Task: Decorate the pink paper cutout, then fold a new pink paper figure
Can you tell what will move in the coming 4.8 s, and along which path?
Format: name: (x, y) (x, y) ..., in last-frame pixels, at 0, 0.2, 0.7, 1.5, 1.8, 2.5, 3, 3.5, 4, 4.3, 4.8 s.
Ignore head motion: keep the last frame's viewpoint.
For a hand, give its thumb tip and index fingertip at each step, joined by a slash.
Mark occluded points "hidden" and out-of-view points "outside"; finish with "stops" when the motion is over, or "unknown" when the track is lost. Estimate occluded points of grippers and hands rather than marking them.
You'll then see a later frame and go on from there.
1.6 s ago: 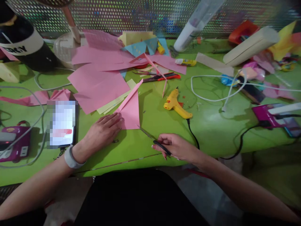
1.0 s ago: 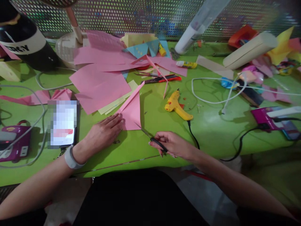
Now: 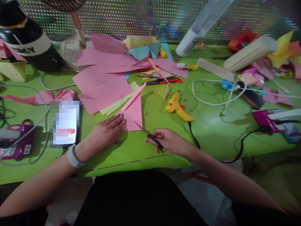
black-handled scissors: (149, 136) (149, 135) (144, 131) (143, 129) (142, 129) (141, 128) (140, 127) (140, 126) (152, 126) (162, 103) (145, 79)
folded pink paper figure: (133, 116) (132, 116) (132, 116) (132, 115) (132, 115) (132, 115) (132, 114) (132, 114) (128, 117) (127, 120) (126, 124)
left hand: (121, 131)/(125, 123) (120, 131)/(125, 123) (120, 131)/(125, 124) (120, 131)/(126, 124) (120, 131)/(125, 124) (120, 131)/(126, 124) (120, 131)/(125, 124) (120, 131)/(125, 123) (114, 129)/(123, 124) (117, 130)/(122, 123) (110, 128)/(124, 124)
right hand: (143, 141)/(153, 142) (142, 141)/(153, 142) (138, 137)/(149, 139) (136, 135)/(147, 137) (136, 135)/(146, 136) (135, 134)/(144, 134) (134, 133)/(143, 133) (135, 133)/(144, 133) (148, 133)/(155, 131) (155, 109)/(163, 107) (143, 80)/(147, 80)

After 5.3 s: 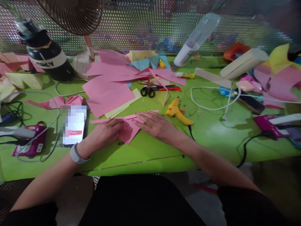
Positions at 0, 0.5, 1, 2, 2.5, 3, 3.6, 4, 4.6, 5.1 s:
left hand: (119, 130)/(126, 127) (122, 131)/(128, 125) (123, 130)/(126, 127) (116, 119)/(123, 114) (119, 121)/(125, 118) (119, 123)/(123, 122) (118, 123)/(124, 121) (119, 124)/(124, 121) (118, 129)/(126, 123) (115, 131)/(126, 125)
right hand: (145, 125)/(133, 123) (138, 128)/(133, 126) (133, 122)/(133, 124) (138, 129)/(131, 124) (133, 122)/(132, 118) (133, 125)/(132, 121) (133, 124)/(132, 123) (132, 123)/(132, 123) stops

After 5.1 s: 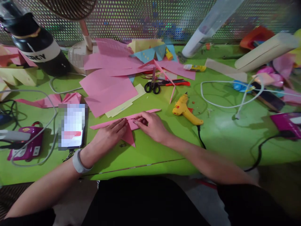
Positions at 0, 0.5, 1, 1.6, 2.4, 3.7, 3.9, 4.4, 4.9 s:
right hand: (133, 122)/(134, 121) (133, 122)/(135, 121) (133, 122)/(135, 121) (140, 116)/(139, 119) (137, 124)/(141, 127) stops

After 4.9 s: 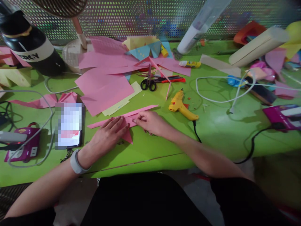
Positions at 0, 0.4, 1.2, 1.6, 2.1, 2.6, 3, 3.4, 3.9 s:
left hand: (118, 132)/(127, 125) (120, 132)/(128, 126) (123, 132)/(128, 128) (124, 132)/(128, 129) (125, 134)/(130, 128) (127, 134)/(130, 128) (128, 135)/(128, 129) (129, 134)/(127, 131) (129, 134)/(126, 132)
right hand: (132, 120)/(137, 124) (139, 116)/(140, 117) (135, 143)/(131, 126) (135, 142)/(130, 128) (135, 142)/(130, 124) (135, 142)/(131, 124) (138, 142)/(134, 123) (145, 121)/(148, 123) (136, 127)/(146, 128)

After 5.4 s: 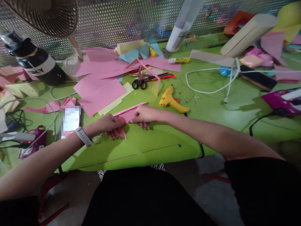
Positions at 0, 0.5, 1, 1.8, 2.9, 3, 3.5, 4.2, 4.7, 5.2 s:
folded pink paper figure: (125, 118) (123, 119) (121, 121) (119, 123) (117, 119) (117, 119) (117, 118) (118, 117) (116, 121) (116, 120)
left hand: (127, 123)/(120, 135) (124, 122)/(116, 133) (119, 137)/(116, 116) (121, 139)/(117, 117) (121, 141)/(115, 115) (121, 141)/(115, 115) (121, 144)/(121, 127) (117, 138)/(120, 126) (115, 130)/(113, 127) (113, 128)/(115, 127)
right hand: (129, 124)/(137, 124) (129, 124)/(138, 125) (126, 130)/(138, 130) (127, 130)/(132, 132) (119, 123)/(122, 125) (119, 123)/(122, 125) (121, 122)/(121, 122) (122, 124)/(120, 120) (122, 126)/(121, 122) (118, 125)/(118, 125)

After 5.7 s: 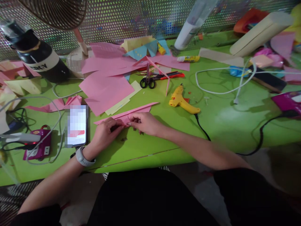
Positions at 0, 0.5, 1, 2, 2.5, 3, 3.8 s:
left hand: (124, 126)/(123, 126) (123, 124)/(123, 126) (123, 123)/(119, 128) (122, 120)/(119, 123) stops
right hand: (127, 124)/(131, 126) (128, 121)/(130, 121) (131, 116)/(133, 117) (131, 118)/(133, 118) (132, 121)/(135, 121) stops

